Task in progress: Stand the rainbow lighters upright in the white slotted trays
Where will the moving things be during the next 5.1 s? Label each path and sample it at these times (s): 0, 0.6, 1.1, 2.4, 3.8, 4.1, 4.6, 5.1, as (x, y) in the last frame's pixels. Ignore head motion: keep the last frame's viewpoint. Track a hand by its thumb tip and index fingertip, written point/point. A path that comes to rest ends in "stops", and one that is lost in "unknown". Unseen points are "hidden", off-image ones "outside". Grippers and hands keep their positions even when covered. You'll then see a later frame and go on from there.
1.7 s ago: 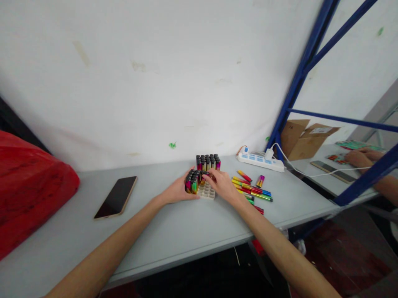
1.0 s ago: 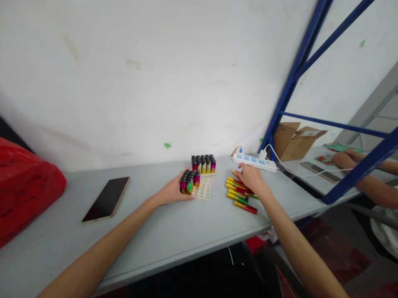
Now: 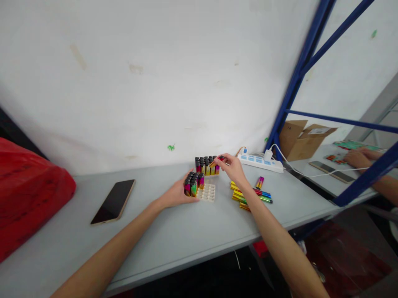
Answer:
red-gold lighter: (216, 161) (214, 171) (212, 174) (201, 183) (201, 185) (201, 185) (201, 185) hidden
magenta-gold lighter: (259, 183) (259, 183) (259, 183) (259, 183) (205, 172) (211, 180) (213, 182) (204, 184)
right hand: (215, 158)/(216, 161) (206, 167)/(211, 177) (205, 170)/(210, 179) (196, 186)/(204, 185) (206, 172)/(206, 175) (203, 177)/(212, 185) (207, 178)/(212, 187) (201, 181)/(205, 187)

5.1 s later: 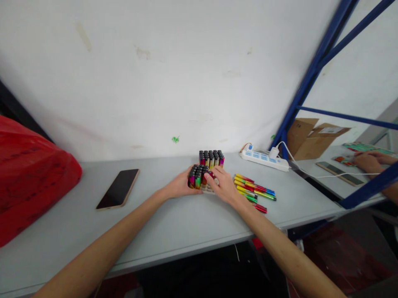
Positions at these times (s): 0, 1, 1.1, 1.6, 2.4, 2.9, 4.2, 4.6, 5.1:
red-gold lighter: (256, 187) (256, 187) (256, 187) (262, 186) (214, 161) (215, 173) (204, 182) stops
right hand: (206, 174)/(209, 181) (206, 177)/(212, 182) (213, 173)/(217, 178) (257, 187)/(258, 187) (212, 157)/(214, 163) (208, 169)/(214, 180) (206, 179)/(215, 185) (245, 176)/(248, 177) (243, 176)/(245, 179)

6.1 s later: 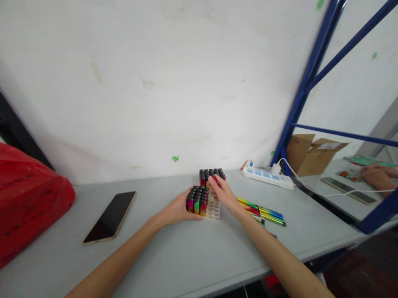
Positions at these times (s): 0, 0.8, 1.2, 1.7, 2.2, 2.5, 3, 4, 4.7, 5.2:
red-gold lighter: (215, 180) (216, 190) (214, 195) (212, 195) (212, 195) (212, 195) (212, 195) (212, 195) hidden hidden
green-gold lighter: (248, 203) (248, 203) (248, 203) (248, 201) (248, 200) (240, 179) (221, 181) (220, 192) (213, 196) (212, 198)
right hand: (208, 177)/(211, 186) (211, 187)/(215, 196) (211, 191)/(216, 197) (221, 191)/(221, 192) (250, 202)/(250, 202) (239, 179)/(241, 177) (213, 179)/(215, 184) (216, 185)/(220, 193) (208, 199)/(219, 205) (267, 204)/(266, 205)

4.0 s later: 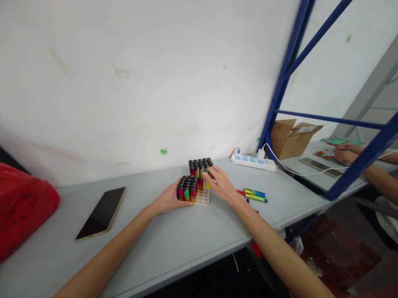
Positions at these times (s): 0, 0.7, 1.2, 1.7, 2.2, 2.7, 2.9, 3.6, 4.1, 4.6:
green-gold lighter: (207, 180) (201, 184) (201, 185) (201, 185) (201, 185) (201, 185) (201, 185) (201, 185) hidden hidden
blue-gold lighter: (255, 192) (255, 192) (255, 192) (240, 178) (214, 168) (212, 172) (213, 178) (209, 182) (203, 187) (201, 186)
right hand: (203, 174)/(208, 180) (198, 187)/(208, 191) (251, 186)/(251, 187) (242, 179)/(243, 180) (214, 161)/(215, 168) (208, 170)/(211, 177) (204, 174)/(212, 184) (204, 180)/(207, 185) (197, 188)/(205, 192) (217, 180)/(221, 185)

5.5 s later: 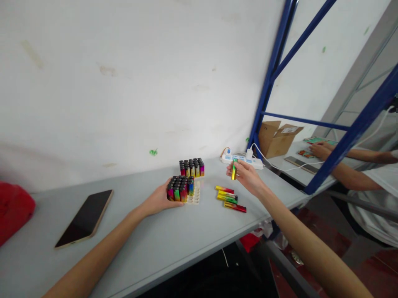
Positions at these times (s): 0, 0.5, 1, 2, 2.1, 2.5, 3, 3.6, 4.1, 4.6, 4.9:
green-gold lighter: (234, 169) (198, 178) (201, 180) (193, 189) (192, 190) (191, 191) (191, 191) (191, 191) (191, 191) (191, 191) hidden
red-gold lighter: (225, 190) (225, 190) (225, 190) (225, 190) (225, 190) (225, 189) (225, 189) (215, 167) (201, 184) (198, 185) (194, 193)
right hand: (234, 164)/(231, 166) (196, 168)/(199, 185) (201, 170)/(201, 186) (187, 191)/(192, 189) (186, 192)/(192, 191) (198, 183)/(206, 189) (231, 190)/(230, 186) (213, 160)/(213, 161) (193, 183)/(200, 191) (194, 181)/(196, 187) (188, 189)/(194, 193)

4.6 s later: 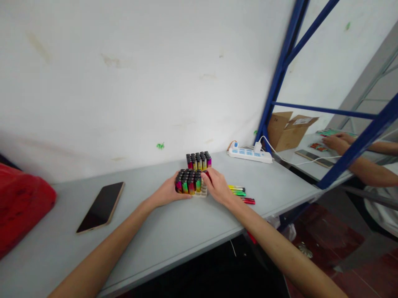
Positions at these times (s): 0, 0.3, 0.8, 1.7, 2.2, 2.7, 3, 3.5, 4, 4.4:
red-gold lighter: (206, 178) (202, 186) (198, 187) stops
silver-gold lighter: (236, 188) (236, 188) (236, 188) (234, 187) (221, 172) (223, 172) (223, 163) (218, 161) (214, 169) (211, 173)
green-gold lighter: (238, 193) (238, 193) (238, 193) (234, 192) (219, 176) (226, 176) stops
red-gold lighter: (246, 200) (246, 200) (246, 200) (240, 198) (223, 180) (227, 180) stops
right hand: (202, 174)/(203, 180) (196, 183)/(201, 186) (193, 187)/(200, 187) (232, 192)/(228, 184) (221, 183)/(217, 173) (227, 172)/(227, 172) (225, 161)/(226, 158) (217, 153)/(216, 155) (212, 161)/(215, 173) (209, 163)/(213, 177)

